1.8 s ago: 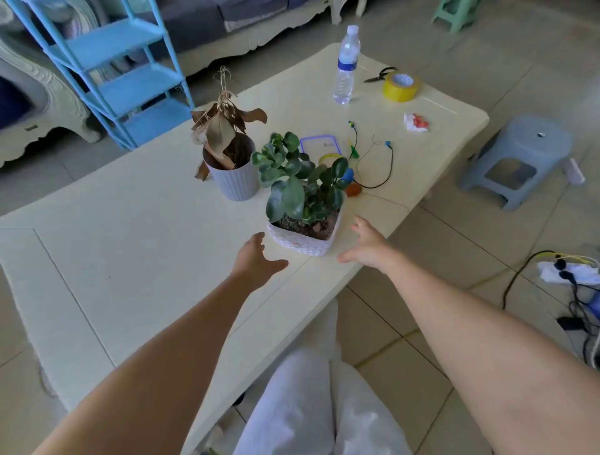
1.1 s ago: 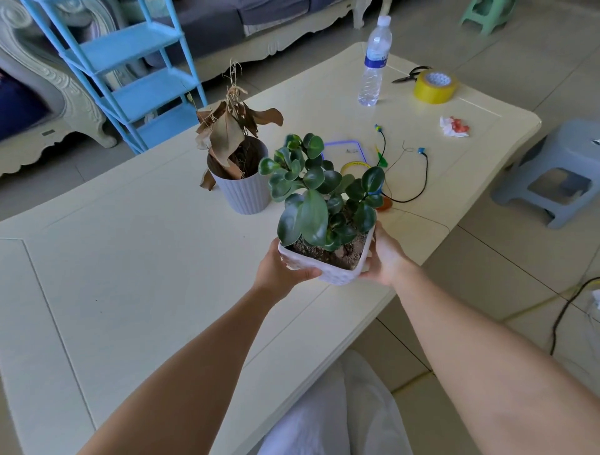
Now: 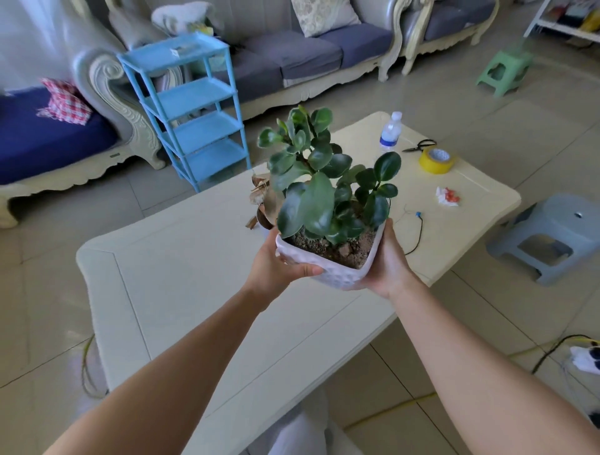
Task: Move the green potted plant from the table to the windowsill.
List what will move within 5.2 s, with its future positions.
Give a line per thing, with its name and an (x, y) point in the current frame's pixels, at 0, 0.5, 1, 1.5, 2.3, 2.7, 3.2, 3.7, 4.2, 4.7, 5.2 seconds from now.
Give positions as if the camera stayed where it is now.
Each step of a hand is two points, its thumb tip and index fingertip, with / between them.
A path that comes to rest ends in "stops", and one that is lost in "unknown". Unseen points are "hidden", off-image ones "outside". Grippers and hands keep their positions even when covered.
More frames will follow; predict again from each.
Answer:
green plant in white square pot: (328, 223) (294, 89) outside hidden hidden hidden hidden hidden hidden hidden hidden
left hand: (322, 269)/(297, 225) (280, 182)/(241, 130) (119, 119)/(51, 25) unknown
right hand: (380, 210)/(346, 227) (351, 205)/(363, 111) (261, 210)/outside outside unknown

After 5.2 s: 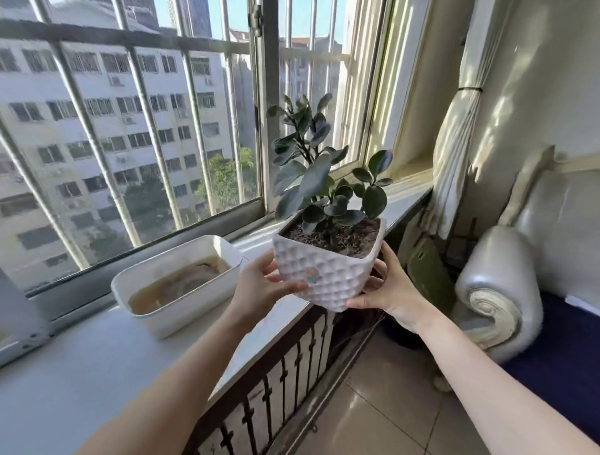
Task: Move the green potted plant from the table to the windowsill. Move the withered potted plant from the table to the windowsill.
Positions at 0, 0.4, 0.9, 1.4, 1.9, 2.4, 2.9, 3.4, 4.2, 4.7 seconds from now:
green plant in white square pot: (327, 227) (318, 222) (315, 216) (313, 204) (313, 198) (323, 206) (323, 206) (323, 206) hidden hidden
left hand: (308, 285)/(300, 255) (305, 267)/(298, 246) (305, 256)/(298, 239) (306, 239)/(296, 226) (306, 232)/(292, 220) (319, 246)/(313, 236) (453, 333)/(457, 335) outside unknown
right hand: (344, 314)/(365, 238) (335, 284)/(349, 232) (331, 267)/(338, 223) (330, 247)/(336, 224) (333, 237)/(340, 224) (359, 256)/(361, 262) (509, 365)/(514, 379) unknown

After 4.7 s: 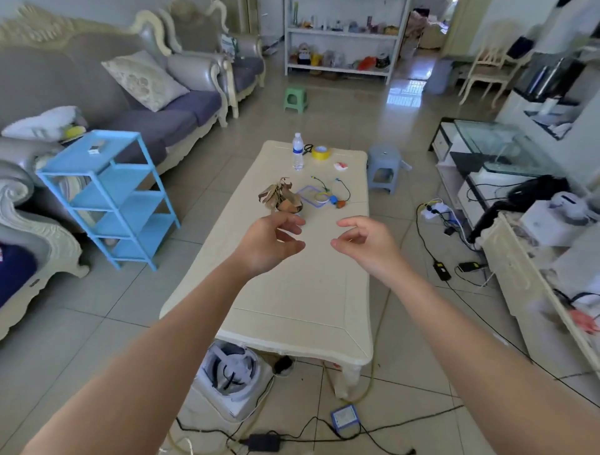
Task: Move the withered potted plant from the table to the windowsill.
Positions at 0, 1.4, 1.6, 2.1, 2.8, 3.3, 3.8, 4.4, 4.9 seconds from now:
withered plant in ribbed gray pot: (284, 202) (284, 202) (284, 202) (284, 202) (288, 205) (291, 207) (289, 183) (289, 137) (301, 113)
left hand: (302, 242)/(304, 223) (343, 192)/(333, 182) (335, 193)/(325, 184) (313, 213)/(304, 206) (302, 224)/(281, 214) (304, 225)/(287, 221) (305, 205)/(284, 195) (310, 161)/(284, 150) (324, 149)/(298, 135)
right hand: (330, 240)/(333, 223) (359, 184)/(353, 177) (349, 183)/(342, 178) (324, 202)/(317, 198) (302, 222)/(294, 205) (302, 225)/(293, 210) (301, 200)/(293, 187) (305, 158)/(295, 144) (331, 136)/(309, 121)

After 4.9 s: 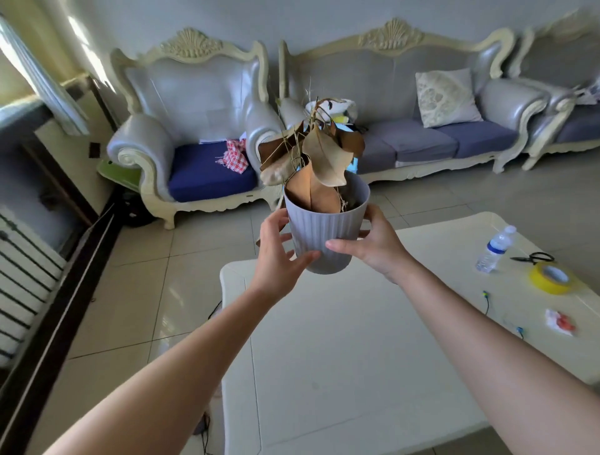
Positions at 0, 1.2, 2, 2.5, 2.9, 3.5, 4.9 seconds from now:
withered plant in ribbed gray pot: (324, 190) outside outside outside outside outside outside
left hand: (319, 252)/(291, 211) outside outside outside outside outside outside
right hand: (326, 243)/(348, 207) outside outside outside outside outside outside

